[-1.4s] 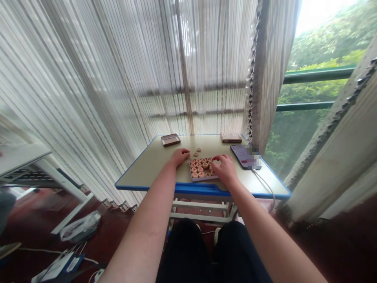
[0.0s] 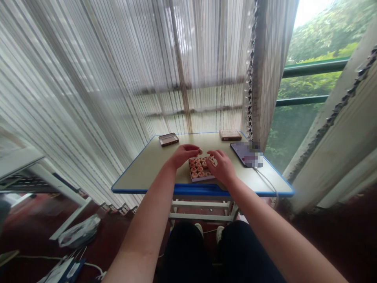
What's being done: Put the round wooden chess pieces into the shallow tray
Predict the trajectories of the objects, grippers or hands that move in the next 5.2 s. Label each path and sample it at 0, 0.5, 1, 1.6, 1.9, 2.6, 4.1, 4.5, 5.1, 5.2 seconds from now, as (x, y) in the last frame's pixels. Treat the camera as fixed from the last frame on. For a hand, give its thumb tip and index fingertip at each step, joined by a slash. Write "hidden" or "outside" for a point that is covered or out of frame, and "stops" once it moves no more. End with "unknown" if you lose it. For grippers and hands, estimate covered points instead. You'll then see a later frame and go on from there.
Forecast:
round wooden chess piece: (195, 153) (195, 153) (195, 153) (195, 153) (195, 153) (195, 153) (215, 164) (213, 167) stops
left hand: (199, 151)/(200, 148) (202, 158)/(204, 156) (204, 157)/(205, 155) (182, 147)/(179, 144) (182, 148)/(180, 145) (181, 147)/(180, 145) (192, 151)/(192, 151) (191, 152)/(191, 151) (189, 151)/(185, 146) (189, 151)/(185, 147)
right hand: (209, 159)/(207, 153) (207, 160)/(206, 157) (209, 160)/(208, 156) (208, 171)/(208, 168) (207, 170)/(208, 168) (207, 171)/(204, 172) (215, 164)/(215, 164) (216, 166)/(212, 168) (215, 167)/(212, 168) (214, 169)/(211, 171)

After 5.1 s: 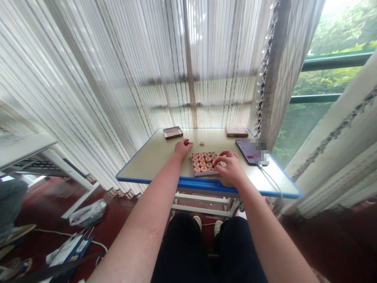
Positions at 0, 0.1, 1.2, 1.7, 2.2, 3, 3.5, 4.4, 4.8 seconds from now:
left hand: (193, 145)/(190, 140) (193, 146)/(190, 141) (192, 144)/(190, 140) (192, 143)/(185, 137) (194, 143)/(186, 135) (215, 157)/(213, 144) (218, 160)/(216, 145) (214, 155)/(214, 151) (199, 143)/(199, 140)
right hand: (219, 163)/(215, 164) (218, 165)/(215, 166) (221, 160)/(215, 161) (220, 161)/(215, 161) (220, 158)/(216, 156) (223, 153)/(220, 150) (222, 154)/(219, 152) (218, 156)/(217, 151) (211, 167)/(210, 163)

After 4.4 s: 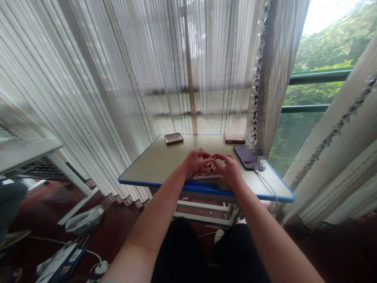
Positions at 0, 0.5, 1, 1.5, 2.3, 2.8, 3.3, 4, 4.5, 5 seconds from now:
round wooden chess piece: (201, 149) (201, 149) (201, 149) (201, 149) (201, 149) (201, 149) (201, 149) (215, 155) (216, 163) (209, 171)
left hand: (212, 160)/(211, 156) (198, 148)/(198, 145) (198, 148)/(197, 148) (197, 148)/(196, 150) (194, 144)/(193, 149) (188, 144)/(189, 147) (191, 147)/(192, 148) (190, 146)/(193, 147) (189, 151)/(192, 150) (191, 153)/(193, 152)
right hand: (215, 160)/(214, 156) (209, 171)/(209, 167) (208, 170)/(208, 168) (209, 169)/(207, 167) (209, 168)/(208, 167) (211, 167)/(209, 163) (208, 147)/(202, 146) (214, 156)/(215, 156) (217, 164)/(215, 158) (211, 175)/(207, 173)

